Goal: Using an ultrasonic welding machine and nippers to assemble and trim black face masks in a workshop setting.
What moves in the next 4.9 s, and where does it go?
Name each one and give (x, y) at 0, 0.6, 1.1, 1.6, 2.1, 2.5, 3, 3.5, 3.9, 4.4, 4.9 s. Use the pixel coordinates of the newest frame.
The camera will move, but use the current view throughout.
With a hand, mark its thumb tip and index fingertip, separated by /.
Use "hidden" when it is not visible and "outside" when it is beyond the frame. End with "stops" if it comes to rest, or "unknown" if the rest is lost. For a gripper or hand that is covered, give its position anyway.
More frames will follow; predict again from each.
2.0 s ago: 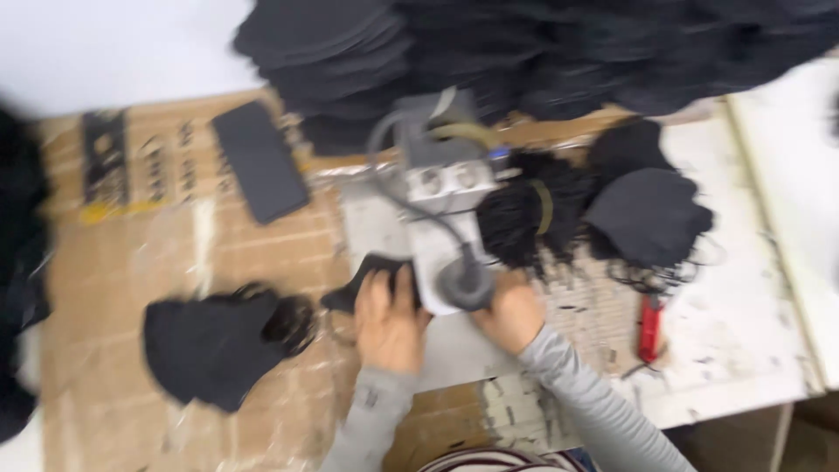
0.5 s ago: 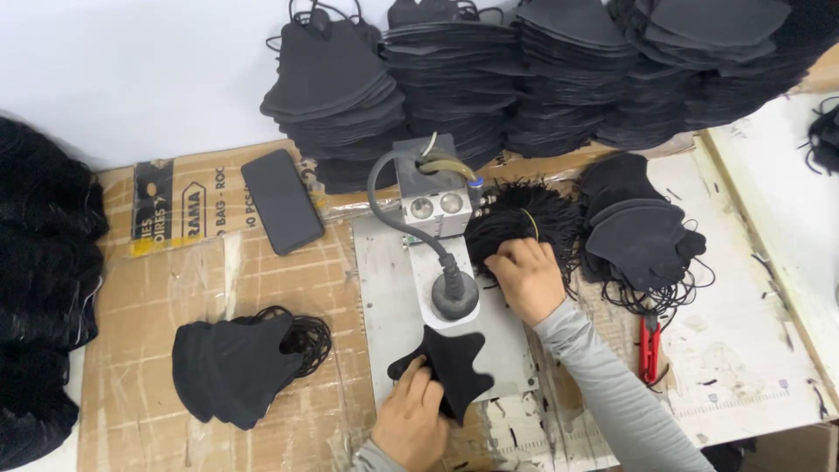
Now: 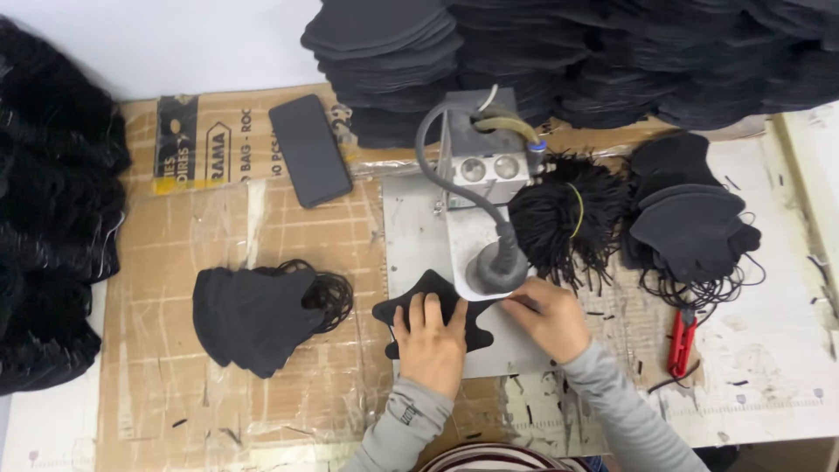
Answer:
black face mask: (431, 309) (424, 306) (412, 276) (413, 268) (413, 265) (426, 284) (262, 317) (264, 304) (277, 321) stops
black face mask: (687, 229) (687, 229) (687, 229) (687, 229) (687, 229) (687, 229) (687, 229) (688, 223) (699, 225) (562, 348) (540, 346)
left hand: (460, 330)/(461, 296) (470, 336)/(450, 292) (458, 312)/(438, 268) (459, 303)/(438, 260) (460, 299)/(442, 257) (454, 313)/(440, 271) (272, 332)/(256, 297) (301, 325)/(267, 300) (385, 335)/(374, 309) (524, 372)/(514, 357) (496, 365)/(490, 361)
right hand: (507, 303)/(506, 290) (484, 294)/(487, 278) (517, 330)/(501, 321) (501, 302)/(499, 287) (505, 297)/(504, 286) (615, 273)/(620, 264) (653, 257)/(683, 244) (667, 256)/(685, 244) (668, 257)/(672, 260) (543, 364)/(545, 360) (556, 374)/(553, 361)

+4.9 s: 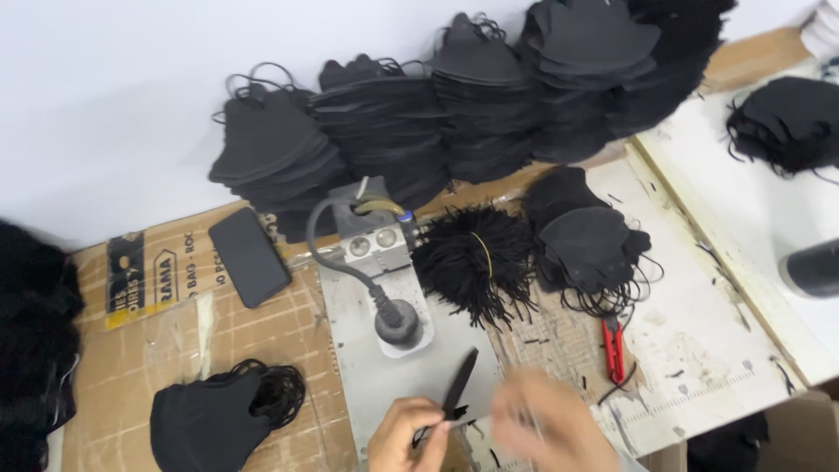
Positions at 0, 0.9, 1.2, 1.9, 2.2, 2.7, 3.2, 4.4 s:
black face mask: (456, 389) (460, 402) (425, 384) (391, 374) (376, 374) (368, 368) (352, 350) (367, 373)
left hand: (448, 418)/(438, 415) (459, 435)/(451, 403) (399, 429)/(399, 412) (424, 392)/(415, 357) (433, 392)/(411, 351) (427, 390)/(405, 352) (413, 371)/(391, 334) (377, 389)/(361, 348)
right hand: (494, 413)/(491, 400) (461, 428)/(467, 414) (477, 397)/(474, 389) (475, 334)/(471, 330) (448, 346)/(452, 337) (444, 346)/(445, 337) (460, 363)/(453, 350) (573, 270)/(592, 256)

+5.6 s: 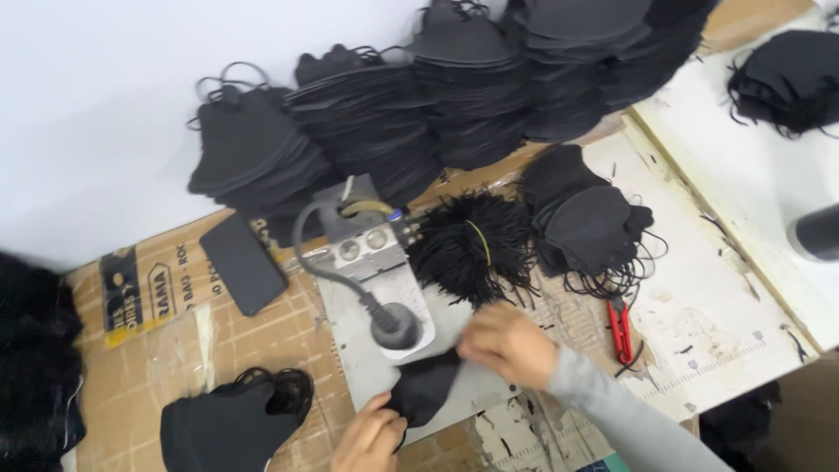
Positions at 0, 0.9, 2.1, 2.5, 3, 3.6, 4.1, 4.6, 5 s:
black face mask: (425, 385) (374, 374) (356, 352) (354, 347) (354, 345) (403, 416) (310, 414) (237, 409) (237, 376)
black face mask: (593, 228) (593, 228) (593, 228) (593, 228) (593, 228) (593, 228) (593, 228) (600, 222) (467, 398)
left hand: (401, 436)/(404, 424) (423, 391)/(406, 354) (412, 369)/(392, 333) (412, 364)/(390, 329) (411, 360)/(390, 327) (389, 425)/(394, 402) (278, 438)/(264, 414) (254, 444)/(234, 418) (460, 432)/(448, 411)
right hand: (467, 355)/(471, 347) (443, 342)/(439, 332) (454, 349)/(448, 335) (458, 343)/(454, 331) (454, 337)/(454, 332) (467, 417)/(446, 370) (530, 306)/(527, 294) (592, 255)/(596, 249) (478, 428)/(485, 411)

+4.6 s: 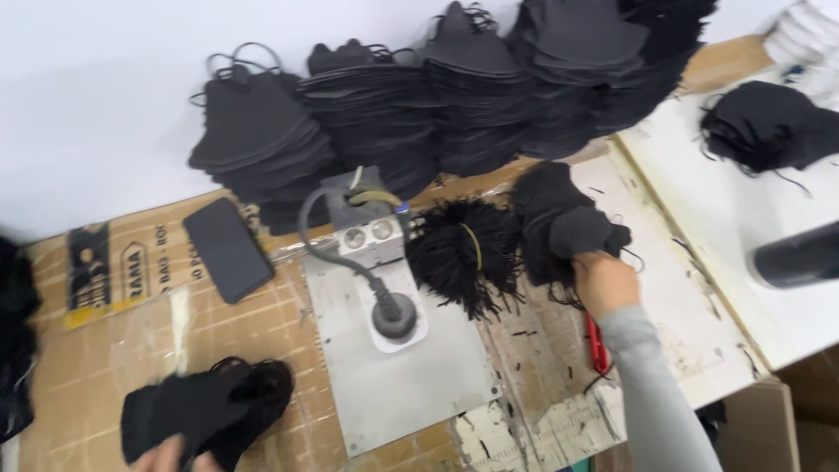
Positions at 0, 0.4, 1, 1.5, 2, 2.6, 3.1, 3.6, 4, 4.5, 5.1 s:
black face mask: (210, 404) (204, 363) stops
black face mask: (581, 233) (451, 398) (402, 387) (363, 374) (352, 370) (340, 345) (334, 342) (344, 344) (213, 434) (182, 443) (197, 433)
left hand: (223, 443)/(203, 414) (442, 432)/(431, 410) (420, 418)/(401, 381) (411, 388)/(394, 350) (406, 388)/(388, 349) (397, 366)/(375, 330) (394, 361)/(371, 326) (386, 362)/(369, 330) (251, 435)/(228, 404) outside/(154, 469) (304, 450)/(294, 430)
right hand: (572, 265)/(575, 260) (462, 427)/(469, 410) (449, 278)/(444, 270) (433, 339)/(433, 329) (426, 337)/(423, 323) (438, 353)/(432, 338) (429, 339)/(426, 326) (436, 343)/(433, 327) (496, 350)/(491, 340) (578, 245)/(581, 235) (550, 288)/(550, 285)

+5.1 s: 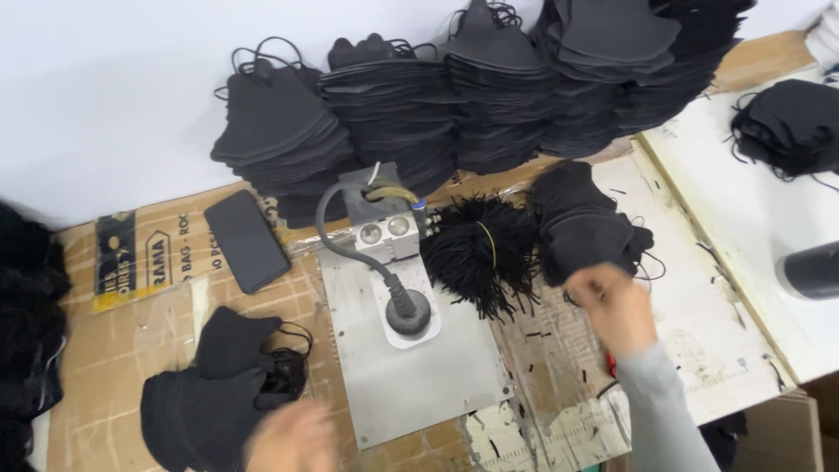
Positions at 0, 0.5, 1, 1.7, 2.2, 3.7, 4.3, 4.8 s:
black face mask: (590, 249) (470, 382) (463, 385) (387, 357) (368, 355) (353, 324) (357, 326) (225, 389)
left hand: (320, 433)/(310, 413) (457, 418)/(444, 398) (427, 425)/(425, 419) (421, 371)/(409, 348) (425, 372)/(411, 340) (410, 345)/(392, 314) (408, 350)/(384, 318) (255, 414)/(239, 392)
right hand: (572, 288)/(573, 285) (466, 412)/(466, 404) (487, 403)/(488, 387) (466, 304)/(462, 296) (445, 324)/(443, 315) (449, 331)/(448, 321) (538, 290)/(537, 277) (575, 252)/(597, 236)

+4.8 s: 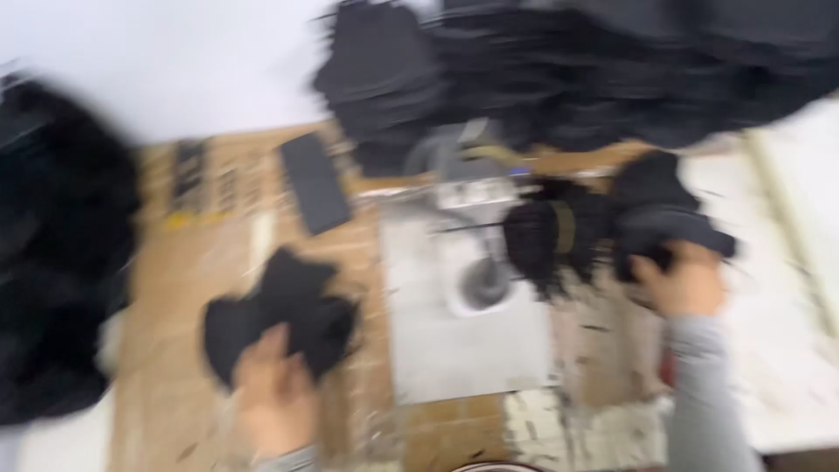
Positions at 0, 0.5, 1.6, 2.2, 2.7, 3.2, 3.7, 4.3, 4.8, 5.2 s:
black face mask: (666, 236) (696, 249) (447, 347) (435, 347) (431, 327) (429, 321) (422, 291) (421, 284) (423, 285) (433, 313)
right hand: (639, 262)/(668, 249) (655, 293)/(654, 289) (528, 330)/(522, 323) (485, 345)/(484, 346) (494, 314)/(495, 299) (486, 315)/(487, 301) (508, 327)/(501, 312) (502, 316)/(497, 304) (507, 312)/(503, 303) (657, 366)/(652, 359)

